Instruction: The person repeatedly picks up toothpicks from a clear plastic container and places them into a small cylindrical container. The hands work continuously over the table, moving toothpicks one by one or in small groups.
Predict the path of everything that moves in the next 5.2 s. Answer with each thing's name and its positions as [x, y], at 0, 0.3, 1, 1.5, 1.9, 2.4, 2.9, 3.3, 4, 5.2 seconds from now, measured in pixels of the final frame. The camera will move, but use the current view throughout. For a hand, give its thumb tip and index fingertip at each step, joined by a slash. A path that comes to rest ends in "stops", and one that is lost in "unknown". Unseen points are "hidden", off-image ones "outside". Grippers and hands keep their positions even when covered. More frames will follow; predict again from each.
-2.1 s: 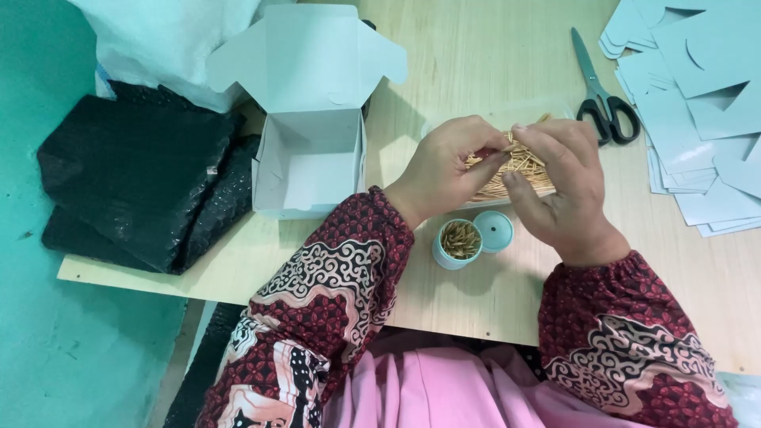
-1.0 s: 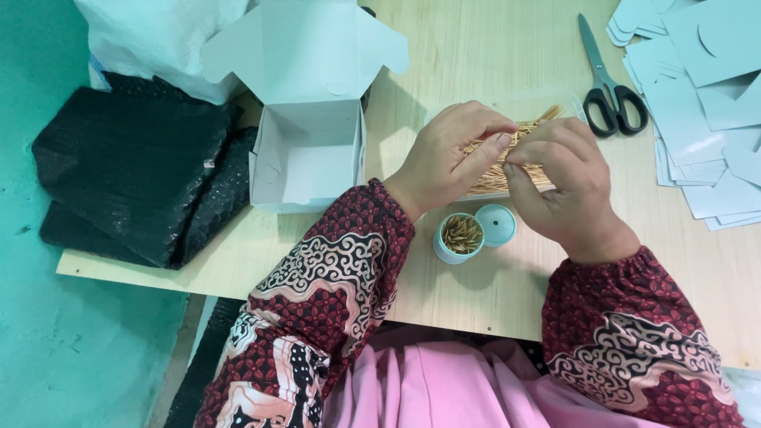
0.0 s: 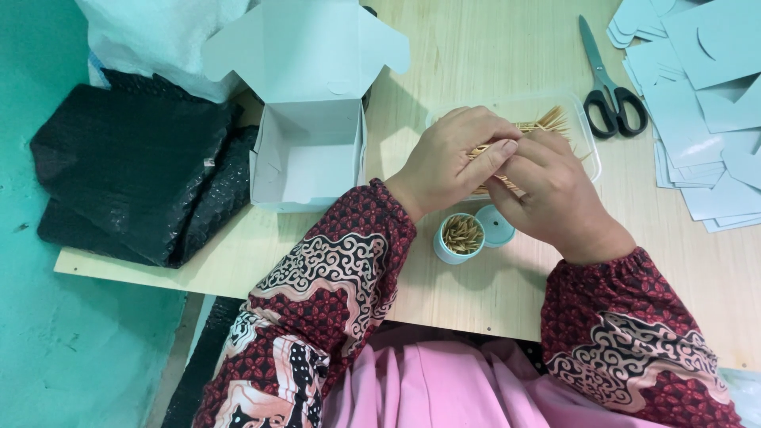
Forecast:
small bunch of toothpicks: [487, 149] [487, 150] [502, 143] [516, 148] [483, 203] hidden hidden hidden hidden hidden
left hand: [512, 143]/[527, 133] [512, 144]/[528, 135] [491, 121]/[519, 125] [507, 149]/[515, 151] [478, 210]/[476, 212] [472, 172]/[484, 169] [477, 146]/[480, 159] [480, 156]/[483, 167] [484, 149]/[483, 161] [479, 148]/[486, 143]
right hand: [482, 169]/[495, 172] [480, 175]/[494, 175] [484, 173]/[491, 171] [527, 144]/[526, 146] [488, 196]/[492, 198] [470, 209]/[461, 206] [521, 155]/[519, 166] [512, 168]/[516, 176] [512, 149]/[513, 156] [528, 133]/[518, 134]

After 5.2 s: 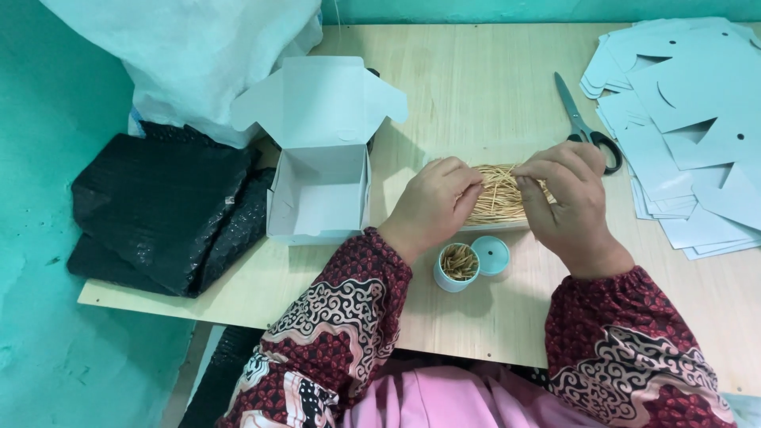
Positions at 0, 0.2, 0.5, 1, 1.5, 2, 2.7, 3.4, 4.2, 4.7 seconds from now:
small bunch of toothpicks: [497, 175] [482, 171] [483, 181] [493, 197] [495, 196] [500, 197] [476, 248] [460, 264] hidden hidden
left hand: [479, 185]/[485, 180] [471, 179]/[476, 175] [484, 185]/[489, 185] [493, 199]/[488, 210] [495, 199]/[498, 203] [497, 204]/[507, 204] [459, 247]/[474, 255] [449, 233]/[467, 241] [494, 185]/[505, 191] [487, 197]/[482, 199]
right hand: [522, 171]/[513, 172] [553, 155]/[548, 164] [487, 215]/[523, 151] [465, 218]/[496, 168] [462, 238]/[509, 161] [502, 200]/[501, 188] [477, 248]/[479, 245] [461, 264]/[463, 260] [519, 181]/[510, 183] [498, 212]/[509, 201]

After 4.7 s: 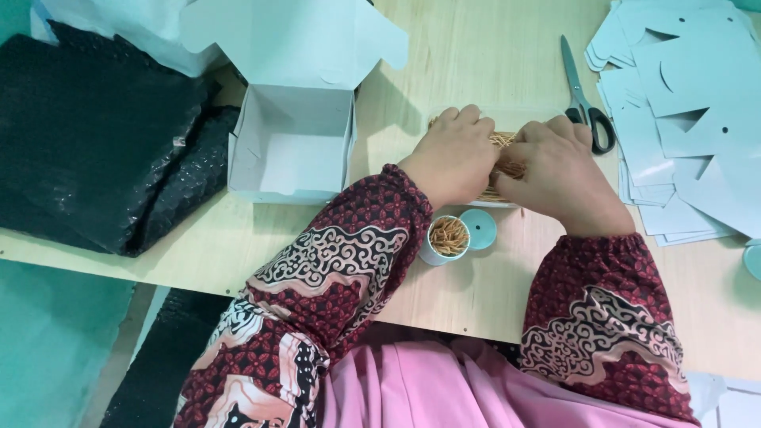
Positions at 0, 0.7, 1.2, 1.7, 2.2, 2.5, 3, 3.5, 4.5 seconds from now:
left hand: [482, 164]/[477, 166] [484, 164]/[474, 169] [490, 171]/[475, 173] [490, 170]/[475, 171] [493, 165]/[478, 165] [500, 160]/[487, 158] [500, 158]/[491, 157] [499, 161]/[493, 158] [502, 148]/[495, 152]
right hand: [495, 182]/[506, 170] [501, 175]/[505, 178] [507, 176]/[505, 181] [507, 177]/[512, 186] [516, 167]/[523, 180] [521, 161]/[523, 170] [521, 151]/[529, 161] [512, 154]/[517, 150] [510, 158]/[514, 153]

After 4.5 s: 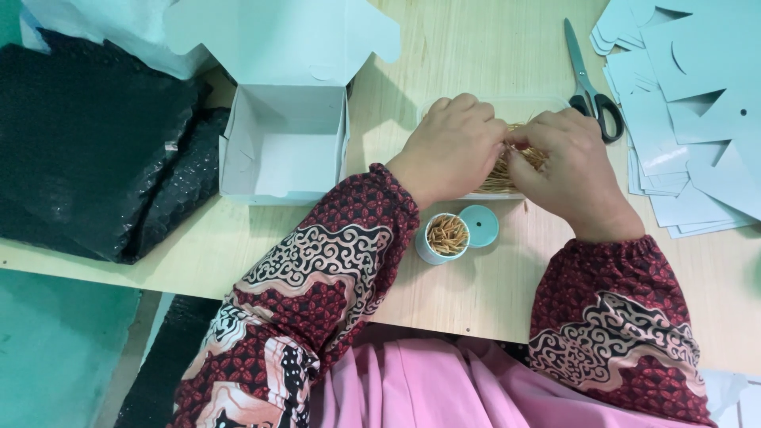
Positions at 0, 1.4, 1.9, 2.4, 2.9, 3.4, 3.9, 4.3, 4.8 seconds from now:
small bunch of toothpicks: [508, 140] [495, 148] [491, 181] [490, 183] [497, 193] [473, 218] [452, 216] [445, 228] [438, 233]
left hand: [498, 142]/[491, 146] [482, 155]/[485, 151] [486, 190]/[493, 185] [492, 193]/[495, 188] [492, 202]/[492, 202] [456, 222]/[469, 223] [442, 202]/[455, 212] [438, 186]/[451, 194] [437, 177]/[450, 186]
right hand: [508, 151]/[512, 146] [514, 154]/[511, 140] [456, 201]/[515, 132] [467, 190]/[497, 147] [500, 193]/[503, 182] [478, 210]/[484, 211] [454, 215]/[460, 214] [444, 222]/[456, 220] [440, 228]/[452, 228]

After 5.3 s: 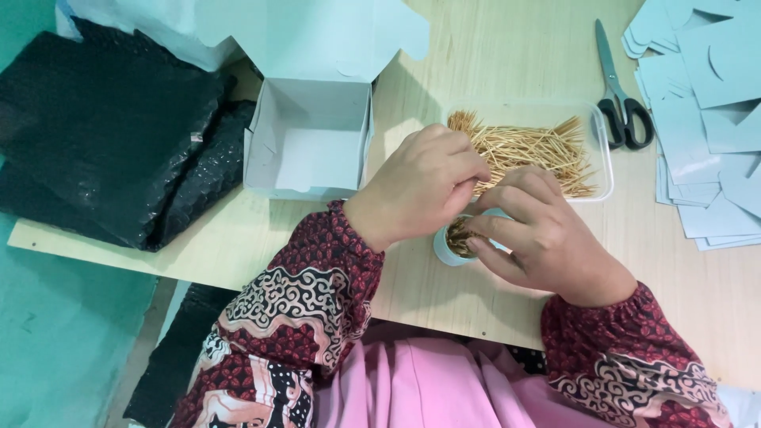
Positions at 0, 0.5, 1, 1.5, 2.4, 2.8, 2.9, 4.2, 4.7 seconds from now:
small bunch of toothpicks: hidden hidden hidden hidden [508, 160] [508, 161] [489, 140] [520, 168] [508, 165]
left hand: [469, 173]/[484, 180] [482, 169]/[487, 173] [474, 165]/[485, 166] [464, 160]/[473, 166] [503, 163]/[509, 155] [504, 156]/[512, 161] [495, 147]/[503, 152] [512, 178]/[523, 174] [504, 179]/[498, 193]
right hand: [468, 235]/[473, 228] [530, 158]/[525, 149] [514, 176]/[517, 163] [494, 183]/[503, 179] [520, 160]/[523, 158] [503, 165]/[511, 168] [507, 164]/[507, 165] [531, 165]/[534, 149] [462, 222]/[518, 134]

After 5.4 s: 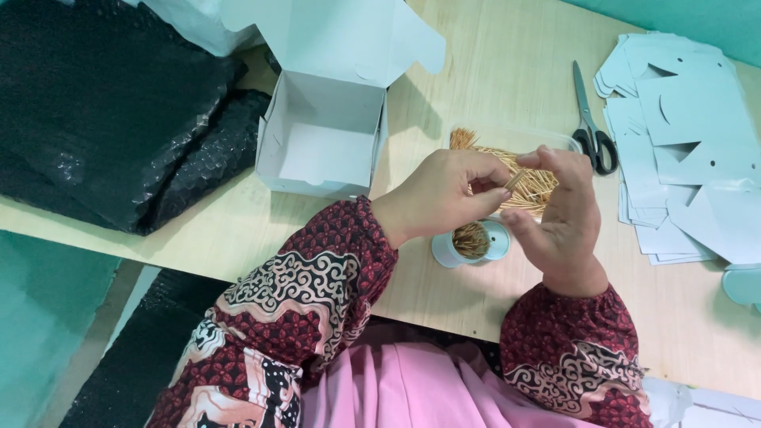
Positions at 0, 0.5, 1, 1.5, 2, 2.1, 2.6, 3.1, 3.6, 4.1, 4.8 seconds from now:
small bunch of toothpicks: [514, 183] [514, 199] [491, 225] [471, 235] [469, 236] [470, 236] hidden hidden hidden hidden hidden
left hand: [506, 192]/[500, 199] [509, 206]/[505, 209] [476, 209]/[488, 229] [474, 189]/[488, 199] [477, 186]/[488, 197] [477, 187]/[489, 196] [471, 182]/[479, 186] [485, 171]/[487, 176] [486, 173]/[484, 175] [502, 169]/[525, 126] [529, 160]/[537, 145]
right hand: [508, 214]/[542, 152] [523, 189]/[526, 192] [498, 218]/[504, 220] [473, 230]/[481, 234] [476, 228]/[476, 235] [477, 228]/[477, 234] [523, 178]/[519, 172] [506, 192]/[507, 174] [507, 195]/[511, 185] [524, 177]/[525, 172] [541, 161]/[541, 160]

